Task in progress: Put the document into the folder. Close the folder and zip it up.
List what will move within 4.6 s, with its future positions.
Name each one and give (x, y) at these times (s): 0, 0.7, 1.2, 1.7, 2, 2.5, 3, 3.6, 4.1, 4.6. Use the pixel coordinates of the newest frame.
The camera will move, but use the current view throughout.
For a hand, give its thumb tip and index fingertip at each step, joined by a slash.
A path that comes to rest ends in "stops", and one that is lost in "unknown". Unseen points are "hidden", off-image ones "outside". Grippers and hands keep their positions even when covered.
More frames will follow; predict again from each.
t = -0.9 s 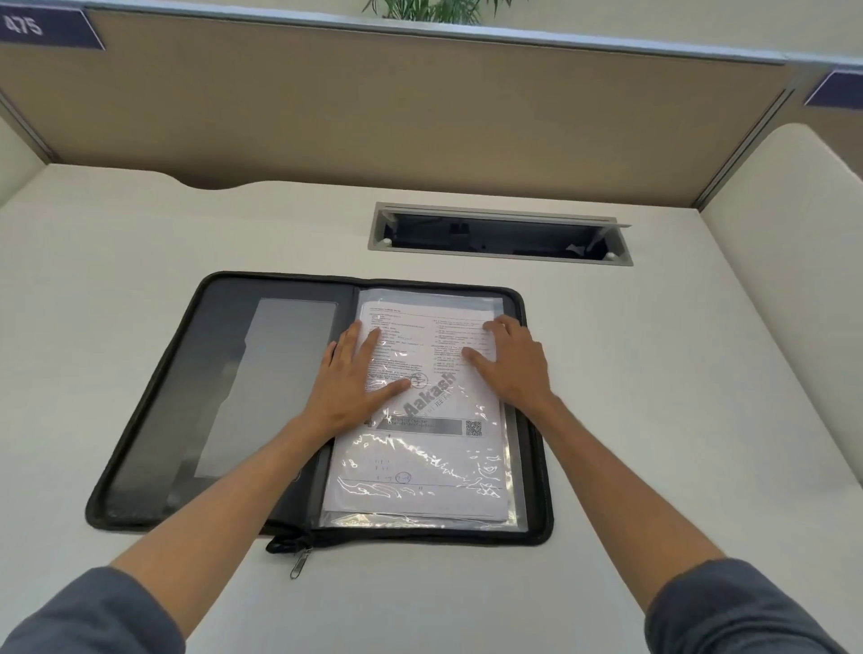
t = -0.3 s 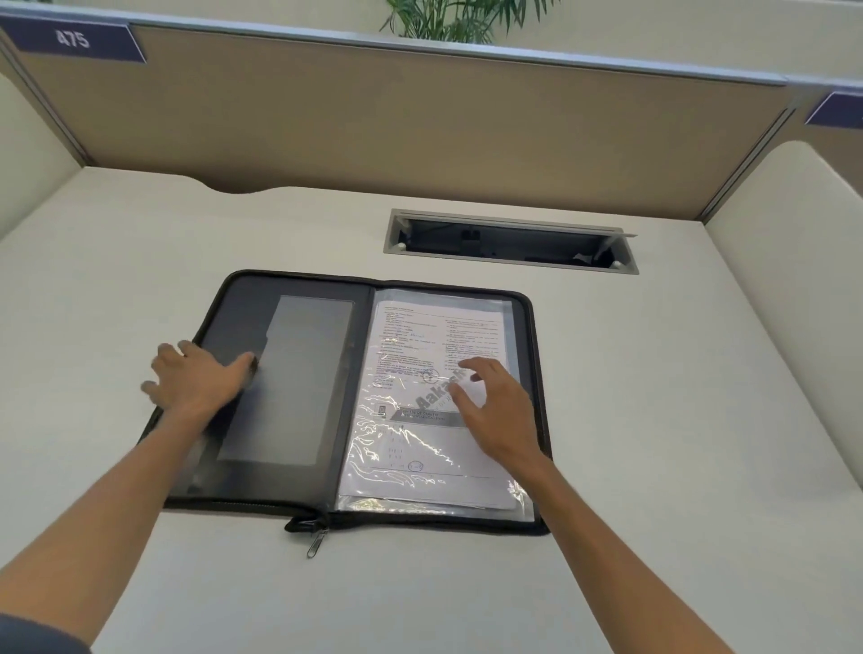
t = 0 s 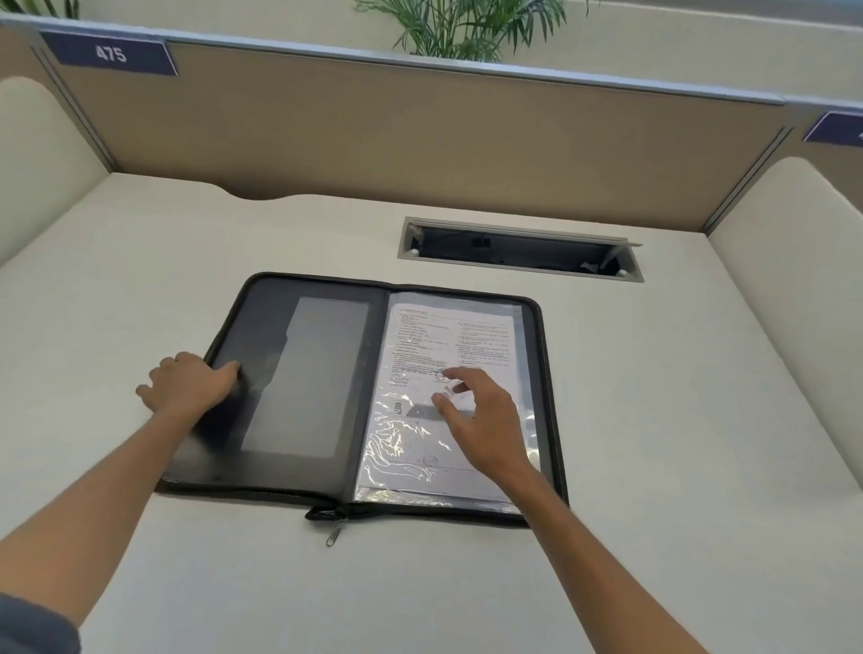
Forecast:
maroon and black zip folder: (375, 396) (379, 383) (451, 389) (475, 400) stops
left hand: (232, 365)/(180, 373) (250, 260)/(250, 264) (421, 414)/(417, 415) (358, 479)/(357, 486) (346, 512)/(351, 514) (338, 523)/(345, 519) (340, 520)/(346, 520) (334, 516)/(340, 518) (331, 505)/(337, 503) (339, 500)/(345, 494)
right hand: (435, 393)/(442, 372) (339, 370)/(349, 334) (483, 408)/(493, 353) (557, 474)/(564, 437) (551, 485)/(560, 454) (416, 534)/(422, 511) (329, 534)/(345, 539) (360, 525)/(372, 546) (485, 535)/(492, 565) (573, 533)/(579, 559)

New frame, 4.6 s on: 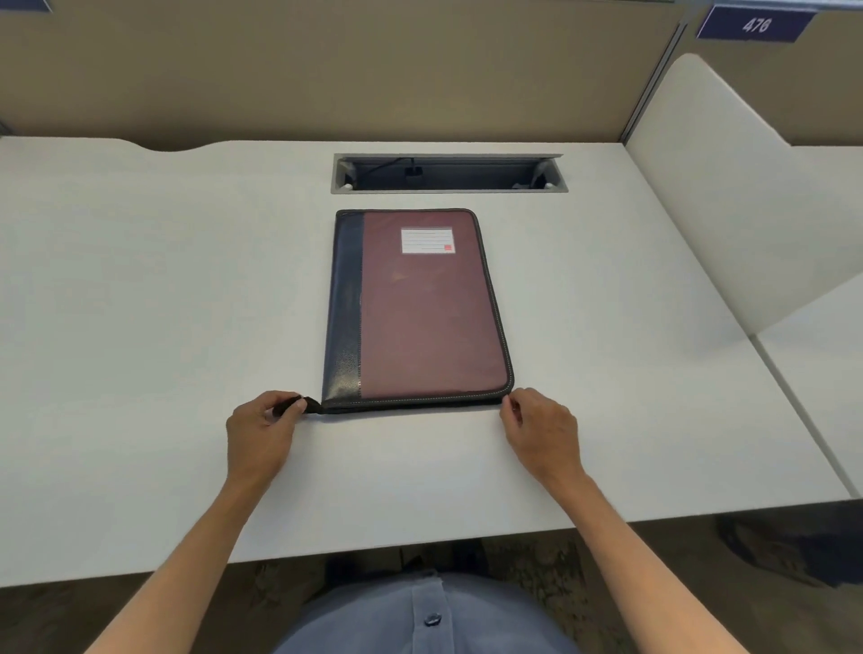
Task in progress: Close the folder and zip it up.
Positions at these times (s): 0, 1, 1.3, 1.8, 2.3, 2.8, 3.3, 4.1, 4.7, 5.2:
maroon and black zip folder: (414, 306) (415, 312) (410, 319) (410, 322) (410, 329) (407, 344) (398, 356) (401, 350) (406, 345) (406, 344)
left hand: (302, 406)/(306, 399) (461, 403)/(463, 379) (460, 411)/(462, 386) (460, 410)/(463, 387) (455, 419)/(462, 395) (481, 234)/(460, 212) (481, 219)/(474, 222) (477, 216)/(471, 202) (385, 215)/(383, 209) (345, 215)/(337, 221)
right hand: (512, 401)/(519, 419) (524, 361)/(532, 375) (505, 308)/(510, 318) (499, 263)/(508, 277) (495, 227)/(495, 237) (485, 222)/(479, 225) (495, 222)/(488, 218) (474, 226)/(478, 234) stops

